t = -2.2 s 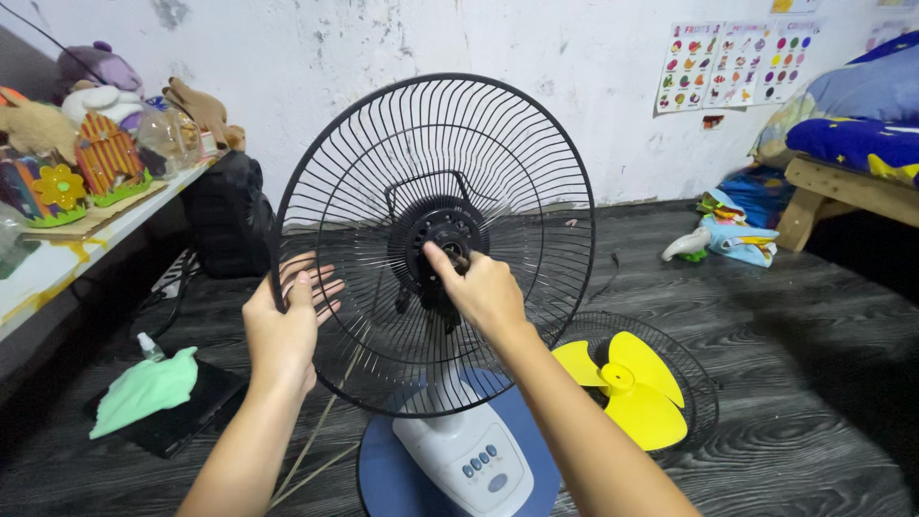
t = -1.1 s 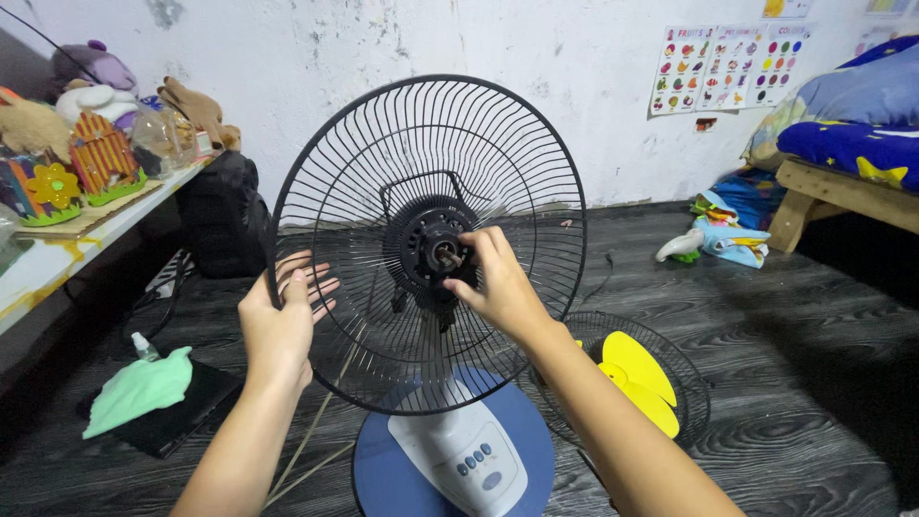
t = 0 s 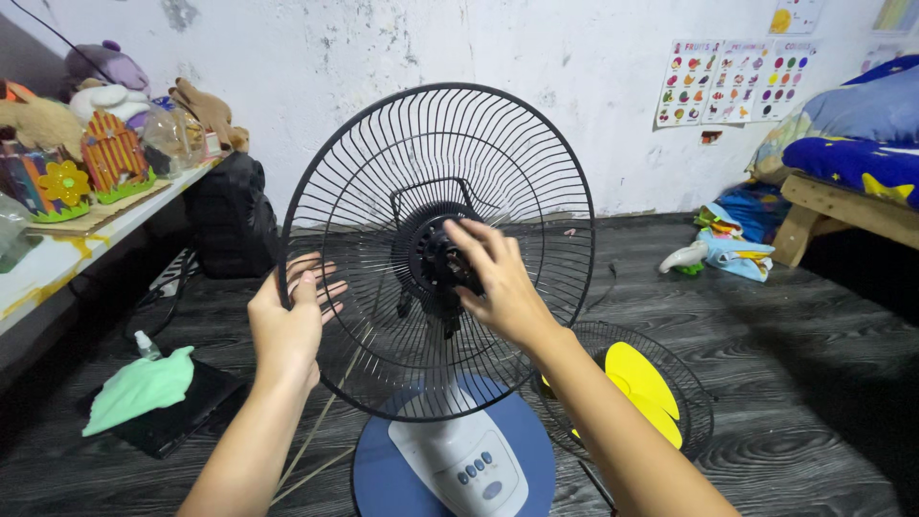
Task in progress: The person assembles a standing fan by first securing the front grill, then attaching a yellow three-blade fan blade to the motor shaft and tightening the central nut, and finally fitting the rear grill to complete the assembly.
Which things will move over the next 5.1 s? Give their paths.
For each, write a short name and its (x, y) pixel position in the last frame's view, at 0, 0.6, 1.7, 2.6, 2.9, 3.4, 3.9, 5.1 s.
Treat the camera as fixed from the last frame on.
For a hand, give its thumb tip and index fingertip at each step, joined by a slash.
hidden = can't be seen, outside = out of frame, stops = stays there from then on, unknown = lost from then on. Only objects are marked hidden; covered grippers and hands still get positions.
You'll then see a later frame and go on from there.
right hand: (462, 296)/(451, 226) (442, 277)/(489, 227) (450, 287)/(466, 225) (453, 292)/(466, 238) (429, 277)/(478, 277) (457, 284)/(452, 235) (431, 252)/(472, 260) (457, 286)/(462, 228)

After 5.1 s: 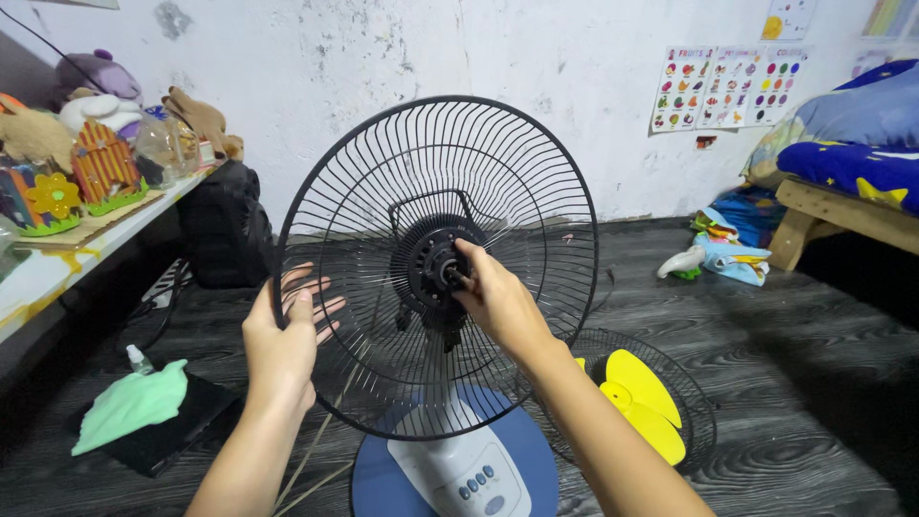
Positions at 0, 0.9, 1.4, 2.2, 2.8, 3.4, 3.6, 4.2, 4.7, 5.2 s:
left hand: (305, 293)/(310, 272) (305, 293)/(312, 279) (305, 293)/(312, 281) (304, 296)/(313, 284) (303, 295)/(314, 283) (305, 289)/(318, 275) (299, 296)/(318, 274) (281, 296)/(255, 252) (289, 300)/(266, 249) (292, 300)/(266, 251)
right hand: (455, 299)/(460, 240) (441, 299)/(486, 246) (429, 297)/(458, 241) (458, 306)/(455, 248) (431, 291)/(468, 261) (464, 305)/(445, 254) (460, 302)/(452, 248) (427, 290)/(472, 244) (431, 295)/(462, 257) (444, 308)/(446, 246)

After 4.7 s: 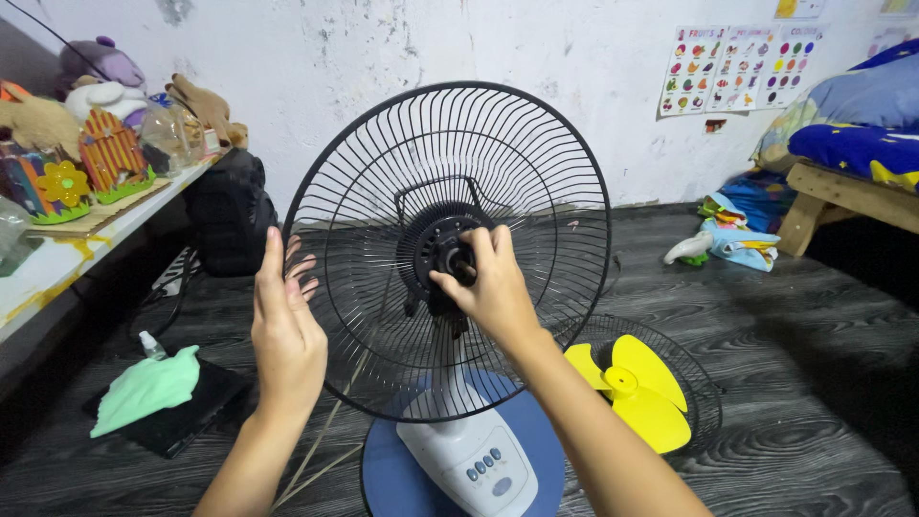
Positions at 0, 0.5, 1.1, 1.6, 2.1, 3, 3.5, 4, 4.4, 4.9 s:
left hand: (296, 283)/(271, 232) (299, 283)/(272, 235) (295, 282)/(290, 249) (297, 285)/(292, 253) (297, 281)/(296, 249) (295, 283)/(291, 252) (296, 284)/(293, 252) (295, 286)/(291, 256) (300, 285)/(295, 254) (291, 290)/(247, 254)
right hand: (437, 279)/(467, 241) (450, 292)/(451, 229) (432, 277)/(467, 237) (434, 291)/(466, 229) (473, 282)/(451, 232) (430, 271)/(484, 256) (452, 294)/(453, 225) (427, 282)/(462, 234) (426, 261)/(470, 238) (436, 283)/(473, 232)

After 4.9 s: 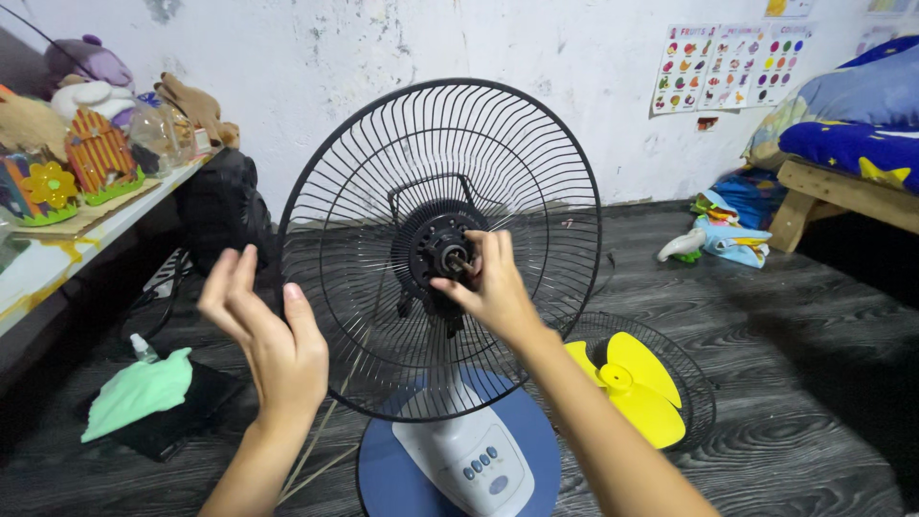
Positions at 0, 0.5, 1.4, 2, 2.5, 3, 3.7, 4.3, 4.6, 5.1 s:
left hand: (290, 292)/(246, 256) (438, 320)/(424, 264) (446, 299)/(439, 271) (438, 294)/(427, 240) (448, 283)/(436, 241) (444, 280)/(445, 245) (426, 276)/(450, 240) (463, 327)/(453, 297) (548, 438)/(567, 413) (575, 450)/(595, 424)
right hand: (435, 284)/(471, 233) (458, 290)/(459, 234) (442, 282)/(467, 248) (457, 291)/(455, 227) (479, 264)/(440, 232) (483, 269)/(448, 239) (476, 282)/(463, 245) (514, 300)/(511, 244) (625, 378)/(626, 355) (626, 465)/(613, 431)

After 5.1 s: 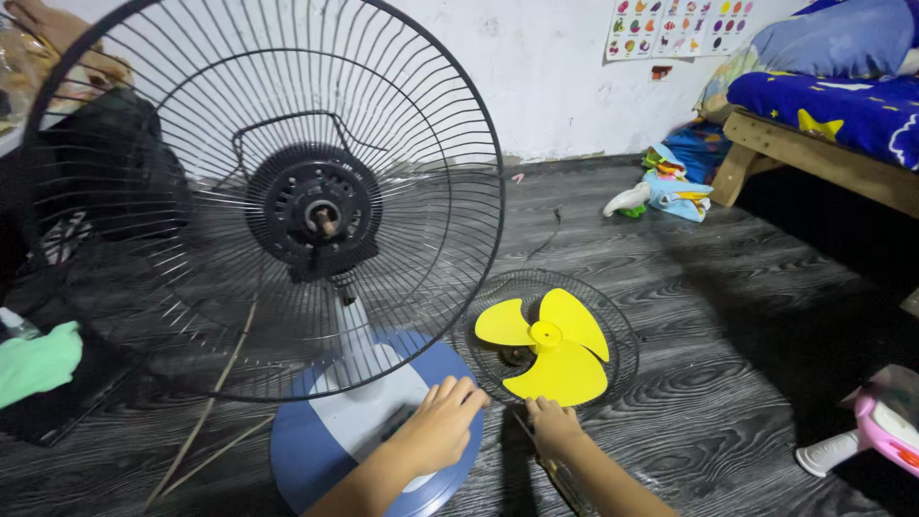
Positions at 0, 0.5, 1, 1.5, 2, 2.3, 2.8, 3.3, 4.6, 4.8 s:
yellow three-blade fan propeller: (544, 336) (544, 336) (568, 388) (638, 308) (479, 245) (361, 283) (407, 301) (424, 293) (417, 273) (426, 271)
black front fan grill with center cap: (551, 342) (566, 398) (559, 418) stops
left hand: (462, 433)/(485, 405) (468, 433)/(490, 414) (468, 431)/(487, 417) (484, 416)/(502, 401) (301, 341)/(270, 303) (244, 330)/(261, 299) (324, 350)/(350, 313) (361, 341)/(378, 299) (371, 288)/(369, 262) (360, 298)/(368, 266)
right hand: (539, 435)/(530, 401) (545, 418)/(539, 411) (595, 409)/(602, 410) (656, 347)/(661, 354) (518, 296)/(520, 298) (410, 314)/(410, 319) (392, 334)/(378, 332) (410, 350)/(395, 347) (455, 305)/(430, 305) (463, 311)/(447, 284)

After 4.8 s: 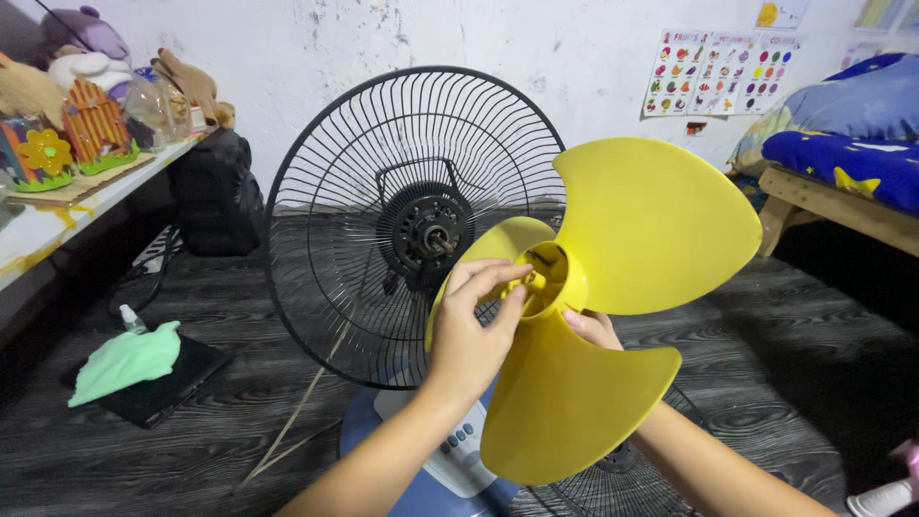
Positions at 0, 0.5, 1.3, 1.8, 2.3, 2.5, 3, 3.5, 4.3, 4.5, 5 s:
yellow three-blade fan propeller: (546, 280) (526, 271) (496, 267) (505, 271) (470, 264) (461, 255) (460, 255) (453, 258) (454, 263) (466, 281) (464, 268)
left hand: (520, 292)/(526, 270) (434, 281)/(447, 247) (395, 265)/(423, 243) (473, 331)/(477, 266) (441, 324)/(454, 294) (404, 281)/(429, 272) (391, 260)/(416, 250) (377, 269)/(412, 266) (292, 288)/(287, 250) (291, 293)/(291, 247) (298, 290)/(296, 251)
right hand: (570, 313)/(548, 294) (524, 299)/(558, 238) (515, 285)/(532, 237) (532, 293)/(528, 266) (457, 306)/(492, 239) (445, 288)/(485, 227) (440, 288)/(483, 229) (435, 293)/(474, 229) (437, 297)/(475, 234) (453, 318)/(490, 252) (455, 303)/(488, 241)

